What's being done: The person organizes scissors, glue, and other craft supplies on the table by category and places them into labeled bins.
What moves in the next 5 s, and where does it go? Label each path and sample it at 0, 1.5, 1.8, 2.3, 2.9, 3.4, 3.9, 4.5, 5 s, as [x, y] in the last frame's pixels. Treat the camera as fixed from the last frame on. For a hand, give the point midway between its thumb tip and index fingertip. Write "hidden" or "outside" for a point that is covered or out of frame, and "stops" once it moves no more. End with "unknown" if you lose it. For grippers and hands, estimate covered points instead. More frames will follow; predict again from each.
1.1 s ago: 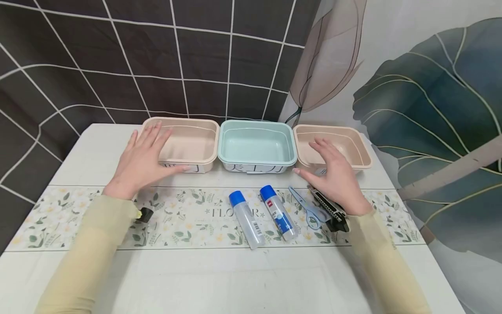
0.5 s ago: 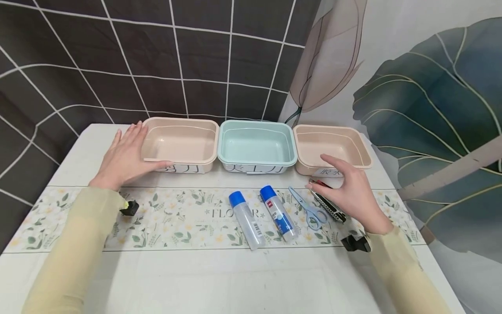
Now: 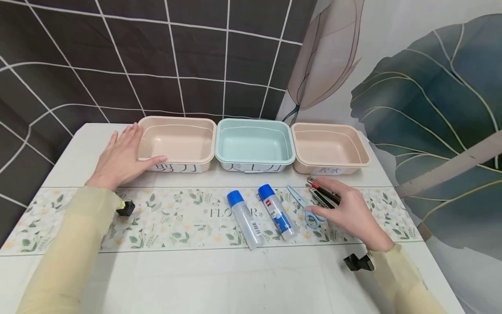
light blue scissors: [305, 206] [306, 206] [307, 205] [306, 202] [304, 183] [287, 167] [268, 145] [222, 125] [190, 110]
right hand: [315, 193] [312, 216] [313, 216] [313, 214] [310, 194] [295, 181] [275, 158] [232, 140] [201, 123]

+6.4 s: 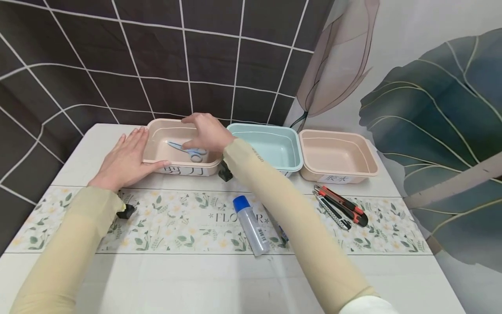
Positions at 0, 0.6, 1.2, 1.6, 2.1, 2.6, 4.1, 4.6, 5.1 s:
right hand: [183, 134] [194, 132] [230, 148] [257, 154] [281, 168] [301, 176] [362, 196] [354, 206] [352, 206]

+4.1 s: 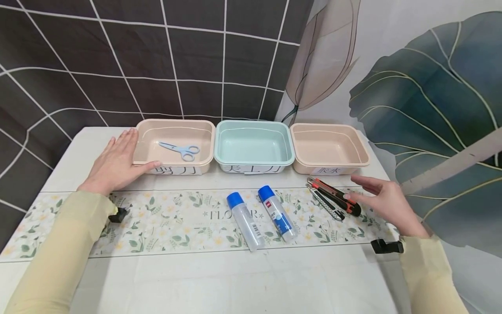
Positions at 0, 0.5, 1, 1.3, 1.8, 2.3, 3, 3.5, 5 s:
red and black utility knife: [335, 195] [335, 194] [335, 192] [335, 192] [336, 190] [335, 189] [323, 176] [317, 159] [272, 121]
right hand: [353, 187] [346, 197] [345, 198] [345, 199] [347, 196] [345, 193] [337, 181] [330, 164] [285, 124]

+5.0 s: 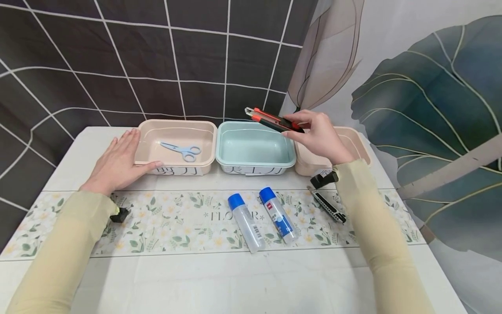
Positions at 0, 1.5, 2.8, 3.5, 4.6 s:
red and black utility knife: [275, 122] [251, 145] [254, 150] stops
right hand: [286, 126] [260, 145] [269, 134] [279, 148] [311, 161]

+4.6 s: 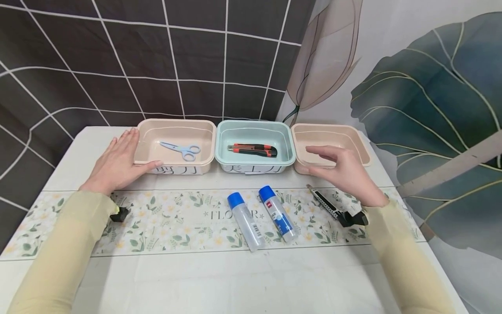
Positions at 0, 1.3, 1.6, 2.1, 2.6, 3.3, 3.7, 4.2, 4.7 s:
black and silver utility knife: [325, 203] [325, 203] [325, 203] [325, 203] [325, 202] [325, 202] [325, 202] [324, 198] [323, 193]
right hand: [310, 159] [331, 183] [331, 189] [330, 199] [328, 203] [329, 204] [330, 204] [330, 201] [328, 196]

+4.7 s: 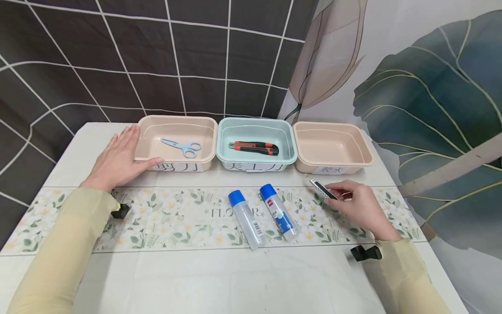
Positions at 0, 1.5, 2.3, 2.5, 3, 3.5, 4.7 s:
black and silver utility knife: [325, 192] [304, 173] [287, 151] [281, 145] [264, 133] [256, 135] [258, 141]
right hand: [330, 196] [310, 176] [296, 157] [290, 151] [272, 139] [263, 138] [269, 130]

